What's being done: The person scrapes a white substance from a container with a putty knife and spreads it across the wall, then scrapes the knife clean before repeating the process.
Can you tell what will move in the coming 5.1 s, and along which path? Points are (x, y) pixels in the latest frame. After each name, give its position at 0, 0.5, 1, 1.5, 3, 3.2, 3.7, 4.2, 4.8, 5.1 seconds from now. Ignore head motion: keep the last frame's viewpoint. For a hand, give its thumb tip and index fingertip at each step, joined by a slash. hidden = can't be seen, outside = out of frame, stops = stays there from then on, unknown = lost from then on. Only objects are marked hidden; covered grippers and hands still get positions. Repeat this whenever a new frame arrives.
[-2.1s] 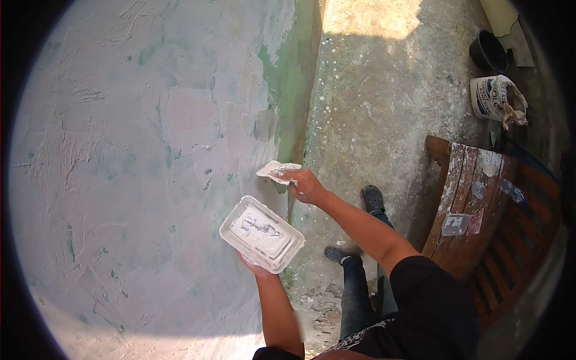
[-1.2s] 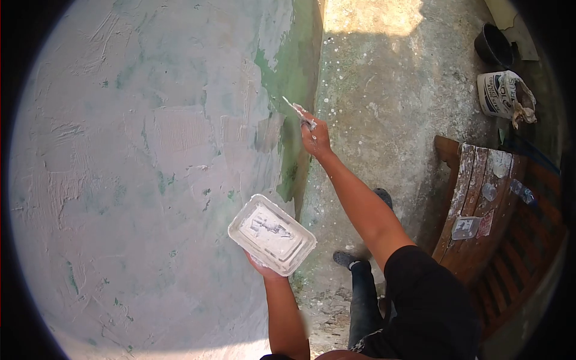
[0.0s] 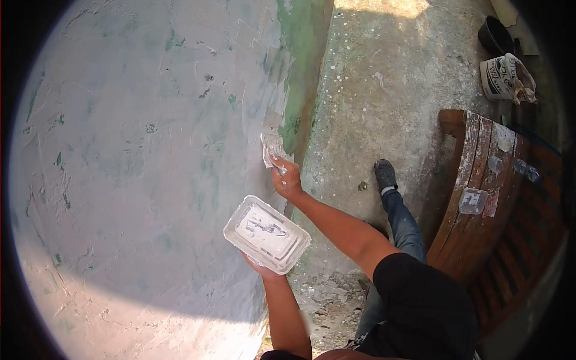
clear rectangular plastic container: (266, 235) (274, 252) (277, 240) (275, 237) (269, 236) (271, 233) (245, 235) (214, 344) outside outside
plaster-covered putty knife: (273, 150) (283, 119) (289, 141) (284, 122) (278, 132) (278, 151) (244, 127) (243, 320) hidden outside
left hand: (239, 241)/(253, 219) (247, 258)/(257, 239) (250, 244)/(261, 227) (247, 242)/(258, 224) (241, 239)/(255, 217) (241, 237)/(255, 215) (214, 240)/(232, 208) (191, 357)/(180, 332) outside outside
right hand: (275, 168)/(271, 155) (289, 129)/(282, 119) (291, 151)/(288, 144) (287, 133)/(287, 128) (290, 145)/(280, 132) (294, 156)/(280, 147) (258, 146)/(242, 129) (286, 348)/(273, 291) unknown

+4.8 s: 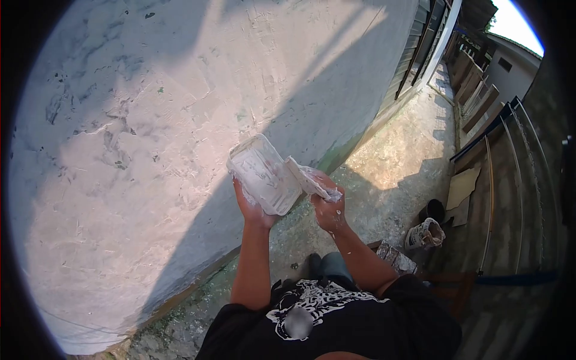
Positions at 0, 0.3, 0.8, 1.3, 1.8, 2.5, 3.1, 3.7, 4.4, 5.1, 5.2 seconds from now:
clear rectangular plastic container: (265, 175) (253, 182) (244, 182) (244, 200) (252, 209) (254, 212) (228, 208) (244, 210) (207, 213) (228, 219) (227, 217)
plaster-covered putty knife: (311, 180) (296, 190) (311, 179) (325, 194) (321, 199) (304, 191) (312, 186) (251, 188) (253, 229) (237, 216) (230, 221)
left hand: (231, 174)/(256, 155) (219, 183)/(246, 161) (208, 178)/(238, 159) (208, 195)/(237, 173) (215, 210)/(245, 182) (215, 215)/(248, 185) (194, 210)/(220, 184) (215, 205)/(239, 187) (180, 230)/(194, 193) (195, 233)/(209, 203) (198, 231)/(212, 201)
right hand: (310, 195)/(304, 175) (300, 201)/(293, 187) (318, 187)/(320, 177) (338, 162)/(334, 169) (336, 176)/(333, 174) (306, 188)/(301, 181) (329, 188)/(322, 169) (272, 186)/(255, 179) (260, 215)/(249, 200) (264, 218)/(260, 201) (258, 225)/(247, 210)

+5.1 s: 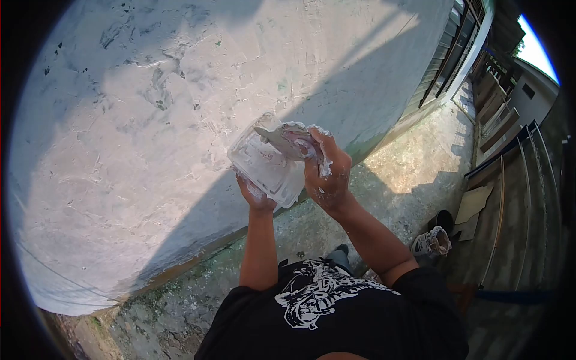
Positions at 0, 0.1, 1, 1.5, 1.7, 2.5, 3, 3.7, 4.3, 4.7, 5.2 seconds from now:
clear rectangular plastic container: (266, 162) (265, 160) (263, 159) (261, 162) (270, 162) (266, 165) (261, 159) (265, 161) (274, 163) (262, 146) (284, 144)
plaster-covered putty knife: (288, 142) (279, 149) (282, 144) (282, 143) (299, 136) (276, 145) (276, 143) (278, 148) (292, 143) (310, 160) (328, 160)
left hand: (229, 171)/(251, 143) (234, 169)/(254, 143) (238, 167)/(256, 143) (234, 164)/(249, 137) (234, 159)/(251, 126) (240, 154)/(260, 135) (235, 152)/(252, 126) (241, 152)/(258, 127) (250, 148)/(264, 123) (240, 149)/(242, 126) (286, 154)/(261, 130)
right hand: (312, 150)/(315, 129) (303, 159)/(299, 137) (297, 162)/(292, 144) (299, 157)/(299, 131) (307, 153)/(307, 134) (293, 160)/(287, 135) (279, 158)/(283, 143) (287, 165)/(291, 137) (286, 155)/(286, 138) (311, 150)/(312, 144) (335, 149)/(331, 145)

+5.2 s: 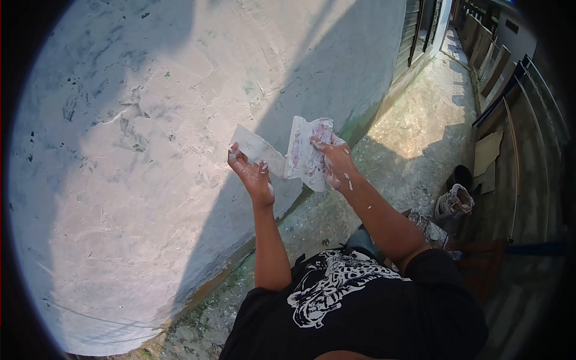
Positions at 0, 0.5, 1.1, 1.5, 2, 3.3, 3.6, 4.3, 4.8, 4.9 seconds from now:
clear rectangular plastic container: (258, 151) (296, 146) (345, 133) (342, 139) (336, 150) (345, 131) stops
plaster-covered putty knife: (311, 152) (359, 140) (384, 125) (360, 122) (353, 129) (356, 124) (362, 109) (364, 122) (341, 139) (349, 138)
left hand: (262, 161)/(233, 144) (272, 145)/(278, 131) (329, 123)/(338, 123) (330, 130)/(336, 132) (323, 142)/(328, 143) (333, 120)/(338, 122) stops
right hand: (314, 139)/(311, 135) (370, 139)/(364, 131) (388, 125)/(387, 124) (357, 125)/(359, 122) (355, 135)/(353, 129) (359, 130)/(356, 125) (363, 114)/(363, 108) (364, 126)/(363, 121) (346, 144)/(343, 138) (351, 143)/(349, 137)

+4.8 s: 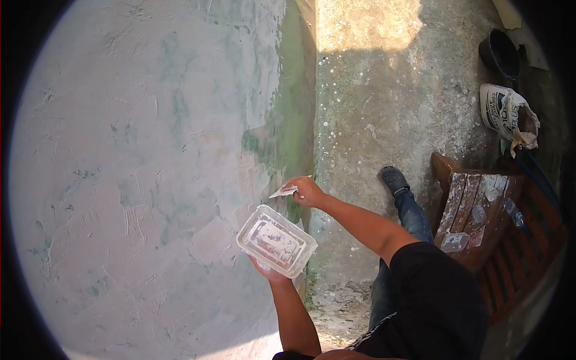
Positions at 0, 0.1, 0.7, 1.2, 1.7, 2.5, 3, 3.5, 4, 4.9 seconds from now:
clear rectangular plastic container: (276, 241) (274, 244) (279, 251) (285, 256) (288, 251) (291, 257) (292, 259) (299, 260) (299, 261) (298, 275)
plaster-covered putty knife: (284, 192) (293, 168) (296, 193) (276, 171) (292, 138) (282, 187) (300, 151) (291, 209) (287, 189) (302, 210)
left hand: (246, 248)/(257, 229) (244, 250)/(255, 231) (252, 258)/(262, 241) (261, 262)/(269, 247) (263, 257)/(271, 241) (271, 263)/(278, 250) (274, 265)/(279, 253) (280, 266)/(286, 254) (280, 267)/(285, 254) (281, 281)/(285, 270)
right hand: (296, 191)/(284, 188) (302, 176)/(291, 169) (311, 202)/(296, 194) (283, 177)/(277, 170) (301, 142)/(295, 136) (287, 198)/(282, 190) (304, 159)/(302, 152) (299, 208)/(291, 207) (294, 191)/(286, 188) (307, 214)/(300, 209)

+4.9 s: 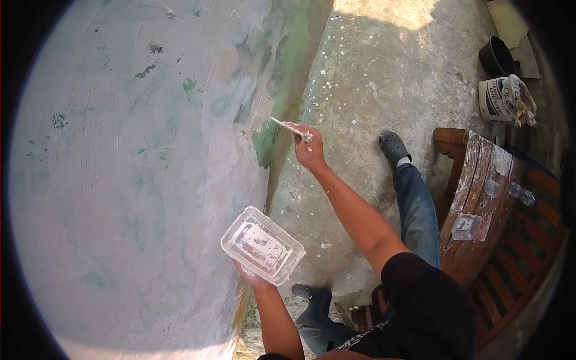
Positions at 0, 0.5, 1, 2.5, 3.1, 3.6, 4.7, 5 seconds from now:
clear rectangular plastic container: (263, 246) (266, 247) (255, 262) (256, 263) (249, 270) hidden hidden hidden
plaster-covered putty knife: (290, 128) (267, 133) (277, 137) (258, 181) (259, 174) hidden hidden hidden
left hand: (230, 253)/(241, 233) (233, 253)/(245, 233) (223, 269)/(234, 249) (230, 272)/(237, 254) (223, 277)/(230, 260) unknown
right hand: (296, 136)/(288, 125) (278, 137)/(267, 128) (276, 153)/(274, 142) (264, 192)/(261, 184) (261, 184)/(261, 177) unknown

